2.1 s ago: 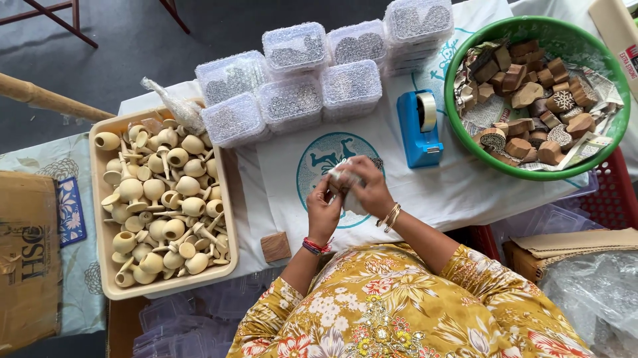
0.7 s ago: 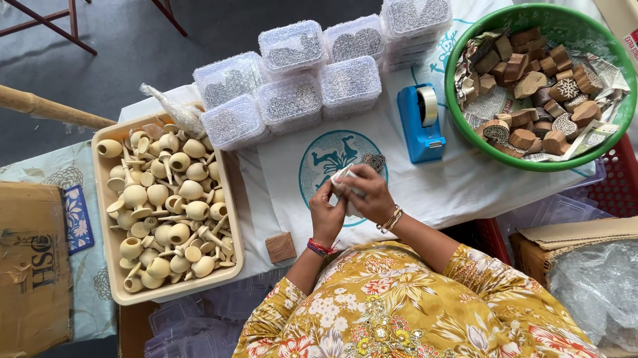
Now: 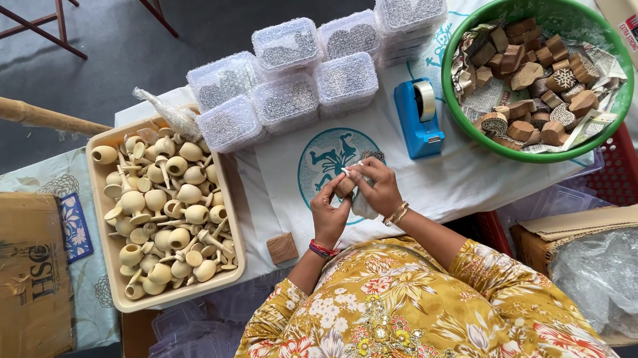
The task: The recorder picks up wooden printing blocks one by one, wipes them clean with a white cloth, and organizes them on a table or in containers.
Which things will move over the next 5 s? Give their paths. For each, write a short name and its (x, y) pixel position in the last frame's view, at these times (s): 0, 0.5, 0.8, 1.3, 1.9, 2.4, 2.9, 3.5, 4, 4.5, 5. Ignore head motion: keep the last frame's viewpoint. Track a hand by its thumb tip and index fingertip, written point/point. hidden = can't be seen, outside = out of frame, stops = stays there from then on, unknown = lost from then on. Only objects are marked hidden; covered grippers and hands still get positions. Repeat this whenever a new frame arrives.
heart-shaped carved wooden block: (345, 186) (344, 185) (342, 187) (342, 190) hidden hidden (346, 188) (340, 185) (342, 186) (338, 190) (335, 197)
white wiping cloth: (362, 199) (362, 199) (347, 176) (344, 180) (348, 181) (343, 183) (361, 190) (360, 192) (357, 180) (342, 180) (340, 185)
right hand: (351, 177)/(349, 169) (351, 177)/(347, 168) (346, 190)/(341, 179) (346, 192)/(340, 181) (347, 191)/(343, 180) (342, 198)/(337, 188) (353, 176)/(353, 171) (352, 180)/(350, 174) (350, 182)/(349, 171) (343, 191)/(340, 180) (338, 201)/(335, 190)

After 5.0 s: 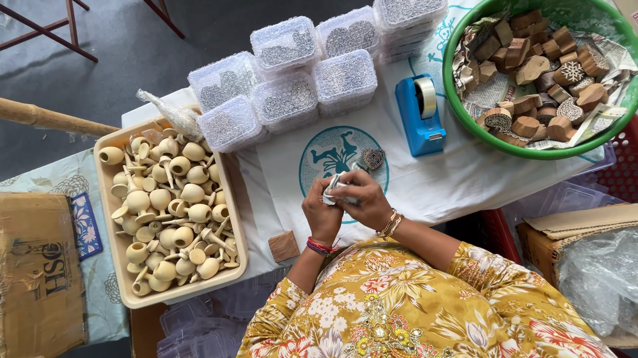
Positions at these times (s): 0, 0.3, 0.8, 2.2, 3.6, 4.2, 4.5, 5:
heart-shaped carved wooden block: (332, 197) (339, 190) (339, 185) (330, 185) (331, 186) (338, 185) (325, 182) (330, 187)
white wiping cloth: (337, 185) (349, 174) (359, 195) (354, 188) (346, 180) (348, 177) (342, 183) (347, 180)
left hand: (341, 190)/(335, 180) (347, 192)/(335, 183) (347, 190)/(335, 181) (332, 186)/(328, 169) (327, 184)/(331, 173) (335, 185)/(335, 174) (325, 181)/(323, 172) (327, 185)/(328, 174)
right hand: (335, 200)/(332, 190) (344, 184)/(343, 175) (351, 174)/(348, 170) (344, 189)/(346, 180) (348, 190)/(339, 174) (348, 170)/(336, 162) (345, 185)/(336, 167) (344, 181)/(336, 170)

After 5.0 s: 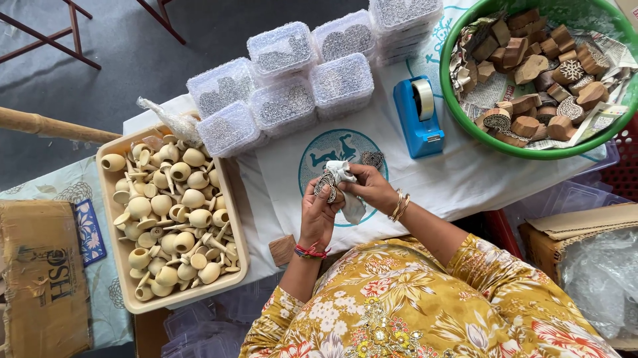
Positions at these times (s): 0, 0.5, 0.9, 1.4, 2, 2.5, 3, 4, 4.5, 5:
heart-shaped carved wooden block: (327, 189) (332, 189) (329, 189) (328, 189) (332, 195) (335, 197) (329, 199) (334, 199) (334, 200) (333, 191)
left hand: (324, 186)/(325, 176) (330, 189)/(333, 181) (331, 191)/(329, 181) (337, 190)/(322, 173) (341, 197)/(333, 184) (339, 199)/(333, 189) (336, 195)/(333, 188) (339, 202)/(338, 183) (342, 199)/(338, 184) (342, 196)/(335, 181)
right hand: (341, 182)/(333, 172) (342, 191)/(338, 178) (341, 182)/(336, 169) (347, 170)/(335, 174) (342, 181)/(337, 175) (339, 185)/(337, 176) (334, 184)/(332, 175) (343, 185)/(338, 177) (338, 191)/(341, 176) (349, 183)/(337, 185)

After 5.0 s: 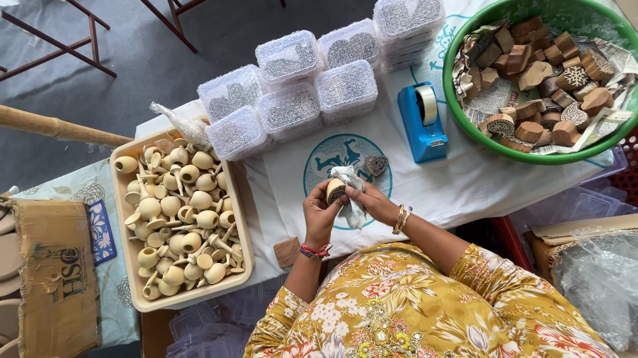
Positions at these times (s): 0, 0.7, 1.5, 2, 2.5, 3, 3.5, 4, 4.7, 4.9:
white wiping cloth: (350, 189) (355, 185) (354, 179) (332, 194) (329, 203) (332, 198) (336, 197) (343, 197) (340, 195) (347, 187)
left hand: (345, 196)/(338, 181) (350, 200)/(341, 183) (315, 183)/(314, 170) (307, 184)/(319, 177) (303, 184)/(316, 179) (307, 187)/(319, 182) (307, 185)/(315, 181) (315, 189)/(330, 189) (309, 183)/(324, 181) (323, 187)/(335, 184)
right hand: (352, 183)/(341, 185) (352, 182)/(344, 178) (364, 170)/(356, 164) (339, 203)/(334, 193) (336, 211)/(331, 204) (337, 207)/(336, 198) (341, 207)/(339, 198) (339, 201)/(334, 184) (340, 196)/(336, 180) (347, 178)/(341, 174)

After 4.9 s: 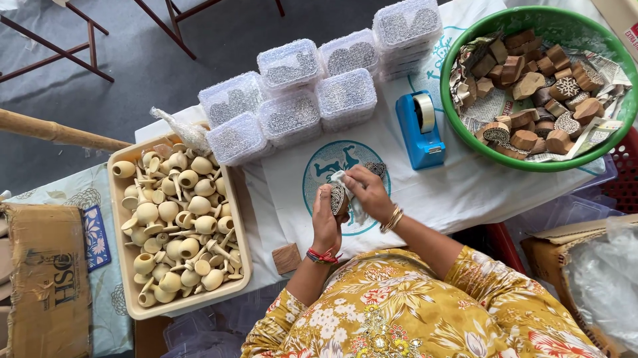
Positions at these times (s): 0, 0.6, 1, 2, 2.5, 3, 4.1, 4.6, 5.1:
heart-shaped carved wooden block: (337, 199) (342, 208) (339, 203) (339, 207) (338, 203) (338, 200) (345, 193) (337, 173) (332, 169)
white wiping cloth: (346, 189) (369, 207) (363, 203) (355, 203) (353, 197) (360, 192) (373, 165) (378, 171) (377, 179)
left hand: (321, 189)/(333, 186) (357, 215)/(344, 203) (354, 207)/(342, 195) (352, 211)/(342, 196) (350, 208)/(339, 192) (348, 206)/(339, 187) (358, 201)/(344, 186) (340, 173)/(333, 167) (336, 180)/(329, 173)
right hand: (346, 180)/(339, 176) (355, 204)/(350, 202) (350, 198)/(346, 197) (345, 198)/(338, 189) (343, 192)/(339, 186) (350, 185)/(347, 178) (366, 169)/(365, 157) (376, 175)/(372, 153) (375, 183)/(368, 155)

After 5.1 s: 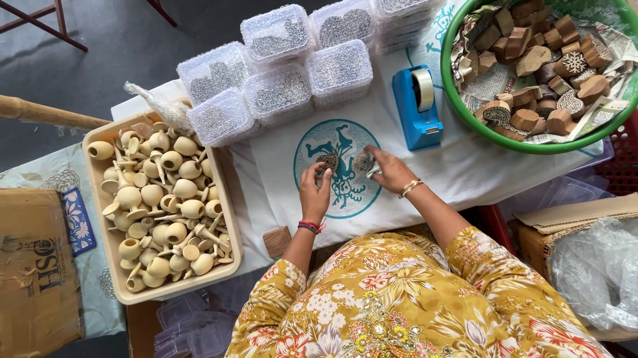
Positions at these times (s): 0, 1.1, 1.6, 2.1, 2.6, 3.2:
white wiping cloth: (374, 171) (331, 174) (334, 188) (329, 188) (342, 182) (348, 196)
heart-shaped carved wooden block: (364, 161) (325, 194) (325, 193) (318, 191) (326, 191) (335, 195)
left hand: (331, 173)/(324, 165) (306, 178)/(323, 176) (308, 182)/(324, 176) (299, 183)/(316, 174) (334, 188)/(332, 172) (332, 188)/(335, 174)
right hand: (372, 176)/(364, 146) (332, 185)/(329, 172) (329, 191)/(327, 177) (325, 189)/(322, 177) (344, 190)/(342, 170) (341, 207)/(340, 186)

